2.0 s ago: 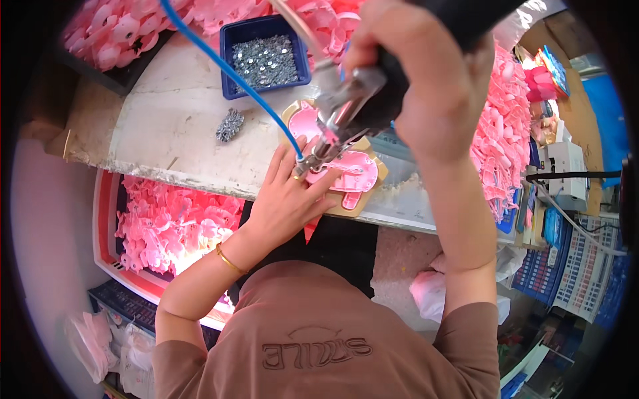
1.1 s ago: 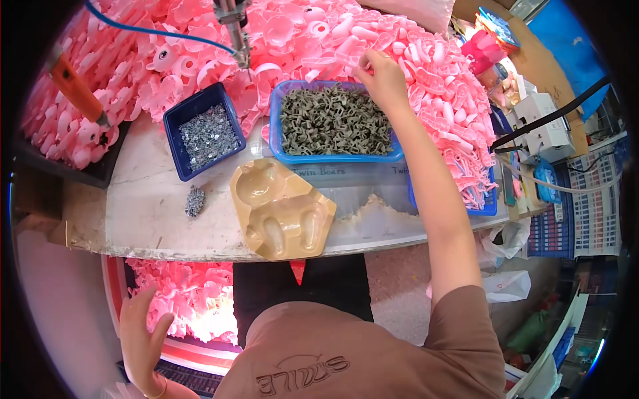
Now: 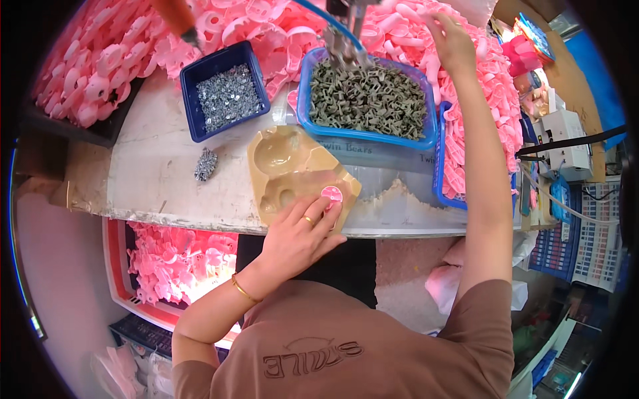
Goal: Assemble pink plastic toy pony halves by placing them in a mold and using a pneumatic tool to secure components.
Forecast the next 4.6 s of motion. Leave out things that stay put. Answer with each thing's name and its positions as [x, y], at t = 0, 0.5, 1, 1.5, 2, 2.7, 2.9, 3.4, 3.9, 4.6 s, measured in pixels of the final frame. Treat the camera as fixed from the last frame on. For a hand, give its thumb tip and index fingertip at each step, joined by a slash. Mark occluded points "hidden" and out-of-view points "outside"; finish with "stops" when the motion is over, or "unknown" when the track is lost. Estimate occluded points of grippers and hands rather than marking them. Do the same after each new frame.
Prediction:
pink pony leg: [330, 199] [288, 212] stops
left hand: [333, 233]/[339, 205] [277, 257]/[280, 244] [134, 110]/[124, 104] [126, 97]/[116, 82] [147, 95]/[134, 75] [125, 61]/[126, 54] [129, 75]/[129, 69] [167, 110]/[172, 97] [153, 133]/[158, 111] [198, 144]/[200, 129]
right hand: [426, 26]/[427, 20] [321, 221]/[294, 217] [330, 211]/[318, 209] [323, 218]/[310, 218] [313, 225]/[306, 224] [310, 223]/[296, 215] [293, 227]/[280, 224] [241, 221]/[229, 222] [255, 223]/[243, 224] [255, 156]/[243, 151]

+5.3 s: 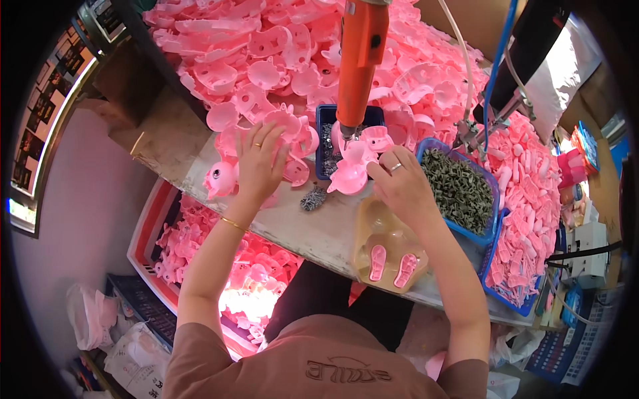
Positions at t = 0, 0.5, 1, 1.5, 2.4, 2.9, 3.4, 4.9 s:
hollow pink pony body half: [357, 168] [376, 203] [414, 198] [383, 226] [401, 252] [407, 228] [394, 259] [412, 239]
pink pony half with painted eye: [367, 141] [378, 148] [383, 163] [391, 172] [378, 175] [372, 159] [280, 107] [280, 107]
left hand: [293, 152]/[284, 127] [353, 186]/[331, 147] [333, 193]/[336, 185] [350, 234]/[370, 217] [369, 272]/[377, 222] [362, 258]/[361, 201] [367, 275]/[371, 209] [308, 181]/[303, 150]
right hand: [379, 181]/[374, 171] [388, 220]/[384, 210] [443, 212]/[439, 202] [382, 263]/[386, 245] [410, 288]/[408, 278] [414, 268]/[412, 250] [407, 294]/[402, 281] [418, 277]/[416, 266]

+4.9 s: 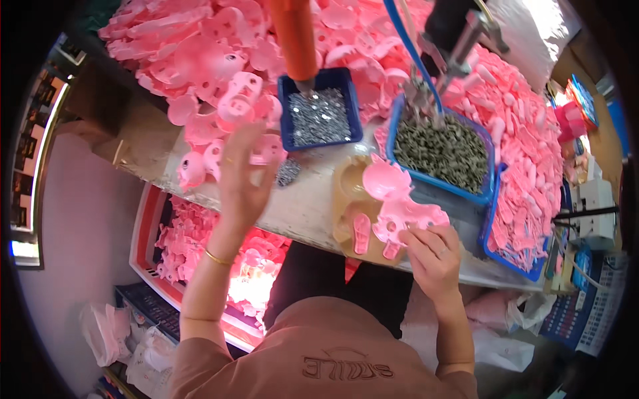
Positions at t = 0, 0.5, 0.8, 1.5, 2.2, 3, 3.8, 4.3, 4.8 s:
hollow pink pony body half: [399, 206] [388, 208] [382, 203] [382, 202] [370, 212] [371, 213] [367, 217] stops
left hand: [276, 159]/[263, 127] [320, 212]/[322, 198] [317, 209]/[317, 197] [330, 225]/[333, 212] [316, 211]/[319, 203] [357, 238]/[361, 194] [365, 244]/[372, 196] stops
right hand: [411, 248]/[406, 237] [398, 246]/[388, 233] [387, 239]/[378, 227] [383, 238]/[373, 223] [387, 256]/[376, 236] [398, 247]/[401, 209] [395, 249]/[402, 212] [392, 249]/[401, 212] [446, 170]/[449, 160]

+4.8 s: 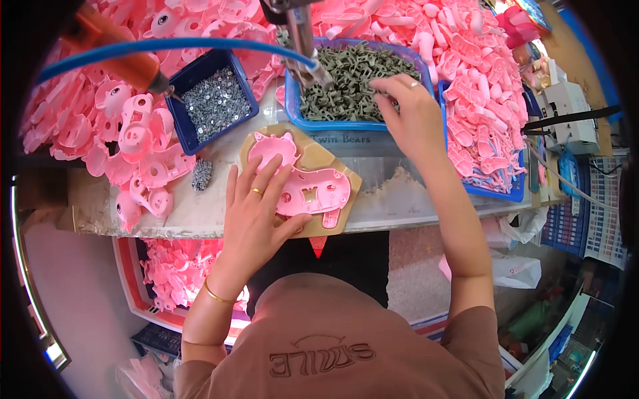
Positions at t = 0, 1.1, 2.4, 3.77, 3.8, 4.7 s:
small gray plastic connector: hidden [295, 180] [322, 185] [292, 190] [291, 190] hidden
thin pink linkage rod: hidden hidden [336, 183] [298, 196] [297, 196] [314, 191]
left hand: [304, 217]/[287, 165] [292, 173]/[302, 173] [309, 175]/[318, 173] [247, 166]/[254, 147] [249, 169]/[255, 151] [298, 226]/[293, 201]
right hand: [369, 104]/[369, 92] [469, 155]/[466, 145] [342, 193]/[344, 185] [301, 199]/[301, 190] [300, 200]/[301, 190] [331, 194]/[328, 183]

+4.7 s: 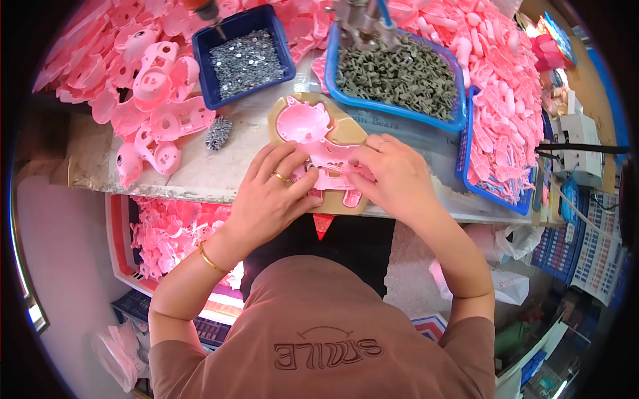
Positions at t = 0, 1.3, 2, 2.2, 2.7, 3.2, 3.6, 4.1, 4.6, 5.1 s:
orange electric screwdriver: [203, 7] [203, 7] outside outside outside outside [387, 16] [434, 63] [434, 73] [413, 69]
left hand: [313, 202]/[313, 174] [246, 108]/[251, 98] [254, 79]/[252, 70] [248, 80]/[248, 74] [254, 74]/[252, 71] [303, 122]/[295, 112] [331, 149]/[320, 137] [342, 189]/[341, 168] stops
right hand: [353, 173]/[352, 161] outside outside outside [222, 21]/outside [258, 34]/[252, 21] [279, 67]/[276, 36] [355, 108]/[351, 83] [366, 111]/[366, 103] [349, 106]/[356, 82]

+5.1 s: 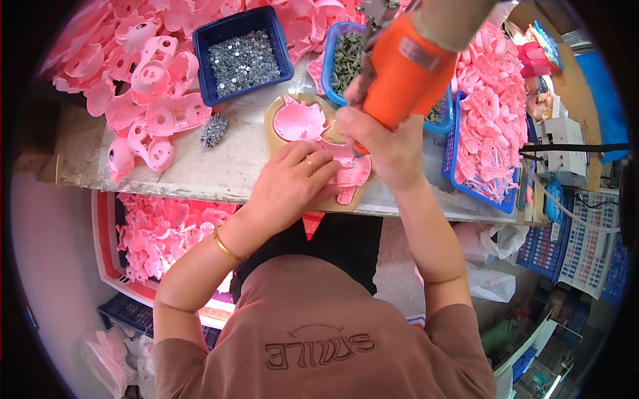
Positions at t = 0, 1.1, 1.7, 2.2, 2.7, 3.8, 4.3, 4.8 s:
black pneumatic screwdriver with blue hose: [377, 15] [414, 23] [419, 47] outside stops
hollow pink pony body half: [326, 150] [326, 156] [328, 153] [231, 225] hidden hidden hidden hidden
pink pony leg: hidden hidden hidden hidden hidden [313, 170] [306, 176] [300, 177]
pink pony leg: hidden hidden hidden hidden hidden [386, 27] [343, 173] [396, 163]
left hand: [331, 187]/[336, 165] [320, 195]/[317, 169] [320, 193]/[325, 167] [211, 256]/[207, 247] [232, 224]/[232, 182] [305, 202]/[313, 179] [305, 209]/[313, 190] [300, 209]/[307, 190]

